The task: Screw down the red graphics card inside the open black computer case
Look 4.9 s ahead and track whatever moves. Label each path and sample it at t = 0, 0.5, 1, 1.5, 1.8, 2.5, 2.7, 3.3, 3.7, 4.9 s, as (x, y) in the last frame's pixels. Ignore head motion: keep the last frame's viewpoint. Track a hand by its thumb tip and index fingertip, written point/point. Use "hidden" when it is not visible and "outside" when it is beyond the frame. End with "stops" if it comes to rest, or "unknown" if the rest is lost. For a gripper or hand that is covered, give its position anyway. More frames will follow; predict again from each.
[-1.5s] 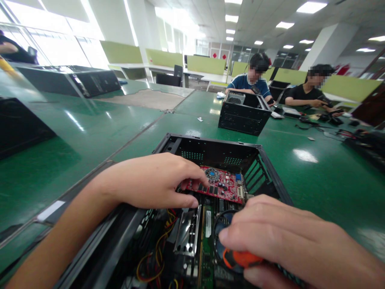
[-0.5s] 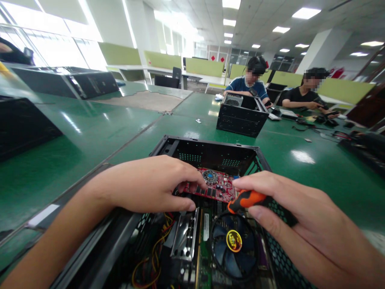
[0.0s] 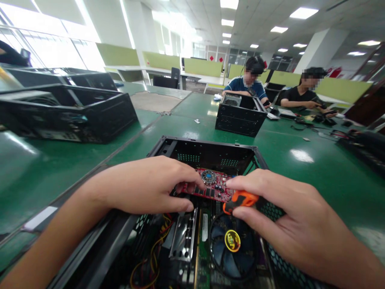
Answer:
orange and black screwdriver: (238, 201) (293, 193) (284, 196) (307, 217) (300, 251) (289, 249) (292, 249) (236, 242) (234, 244) (238, 196)
left hand: (189, 206)/(202, 197) (193, 199)/(199, 185) (187, 201)/(197, 187) (193, 200)/(200, 188) (194, 200)/(203, 187) (194, 201)/(202, 188) (195, 201)/(204, 188) (190, 201)/(204, 196) (191, 202)/(203, 196) (188, 204)/(201, 197)
right hand: (246, 199)/(225, 196) (305, 193)/(274, 192) (290, 192)/(266, 199) (308, 223)/(291, 212) (305, 251)/(287, 255) (289, 246)/(282, 261) (270, 252)/(287, 271) (232, 250)/(207, 236) (229, 249)/(200, 238) (244, 190)/(220, 178)

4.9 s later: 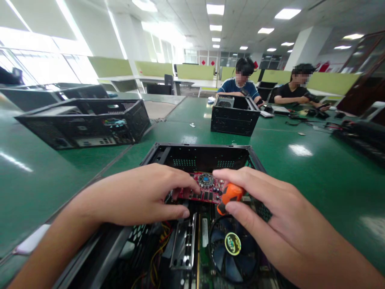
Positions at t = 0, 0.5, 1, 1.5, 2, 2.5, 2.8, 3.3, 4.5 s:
orange and black screwdriver: (229, 198) (278, 184) (273, 184) (264, 186) (293, 246) (285, 254) (283, 252) (262, 255) (230, 245)
left hand: (184, 211)/(197, 202) (189, 205)/(199, 194) (188, 208)/(199, 192) (191, 208)/(199, 192) (189, 208)/(199, 190) (191, 209)/(200, 191) (191, 208)/(200, 192) (192, 205)/(201, 193) (182, 209)/(197, 202)
right hand: (234, 192)/(210, 182) (285, 181)/(259, 172) (280, 177)/(253, 186) (258, 184)/(240, 189) (283, 232)/(271, 239) (275, 247)/(267, 265) (271, 242)/(266, 264) (247, 251)/(235, 241) (204, 272)/(186, 228)

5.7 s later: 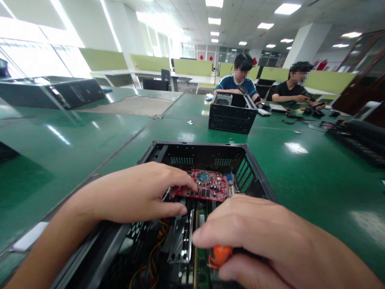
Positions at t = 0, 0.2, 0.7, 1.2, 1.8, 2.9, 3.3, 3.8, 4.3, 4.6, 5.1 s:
orange and black screwdriver: (219, 256) (230, 198) (226, 193) (223, 194) (224, 194) (267, 184) (264, 184) (259, 188) (294, 232) (277, 242) (256, 238)
left hand: (183, 207)/(197, 199) (183, 208)/(194, 200) (181, 209)/(194, 201) (182, 209)/(196, 199) (181, 210)/(194, 201) (186, 203)/(194, 191) (187, 204)/(195, 191) stops
right hand: (210, 258)/(188, 254) (231, 205)/(206, 191) (233, 189)/(206, 178) (229, 191)/(204, 180) (234, 191)/(206, 179) (272, 176)/(248, 178) (268, 178)/(244, 180) (251, 186)/(237, 186) (295, 238)/(277, 225) (278, 240)/(266, 260) (250, 241)/(223, 221)

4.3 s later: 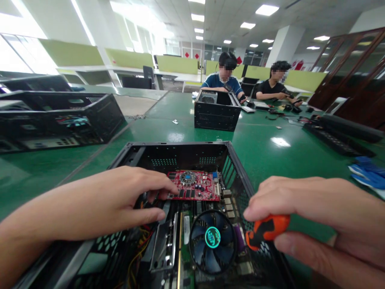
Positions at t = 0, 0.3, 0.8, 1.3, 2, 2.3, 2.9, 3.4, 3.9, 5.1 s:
orange and black screwdriver: (263, 230) (249, 243) (222, 245) (193, 255) (191, 250) (204, 191) (199, 197) (195, 198) (195, 193) (237, 177)
left hand: (164, 211)/(176, 198) (164, 211)/(176, 197) (160, 209)/(176, 199) (161, 214)/(176, 202) (161, 215)/(174, 205) (159, 218)/(173, 207) (159, 218)/(178, 205) (157, 219)/(174, 207) (157, 217)/(172, 208) (157, 216)/(170, 194)
right hand: (265, 236)/(248, 226) (249, 240)/(237, 264) (217, 248)/(187, 231) (192, 272)/(158, 259) (191, 246)/(150, 245) (213, 185)/(190, 182) (207, 191)/(182, 192) (202, 190)/(178, 194) (205, 189)/(173, 183) (237, 170)/(220, 172)

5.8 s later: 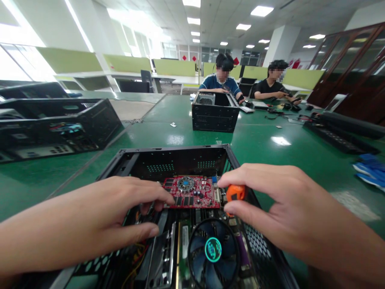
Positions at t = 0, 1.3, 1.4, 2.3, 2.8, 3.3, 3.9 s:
orange and black screwdriver: (234, 195) (202, 275) (198, 274) (187, 265) (198, 203) (199, 210) (244, 190)
left hand: (150, 226)/(166, 207) (157, 225)/(172, 212) (156, 225)/(173, 214) (155, 225)/(173, 216) (153, 230)/(169, 217) (152, 232)/(169, 219) (154, 227)/(170, 211)
right hand: (220, 233)/(194, 205) outside/(157, 279) outside/(152, 278) (179, 264)/(142, 253) (207, 197)/(183, 198) (202, 208)/(192, 213) (249, 189)/(226, 180)

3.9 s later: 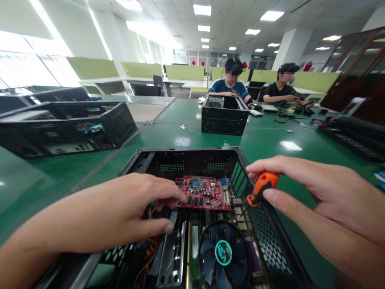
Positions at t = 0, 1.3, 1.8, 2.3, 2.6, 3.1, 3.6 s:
orange and black screwdriver: (260, 189) hidden hidden (209, 270) (210, 273) (216, 285) (217, 206)

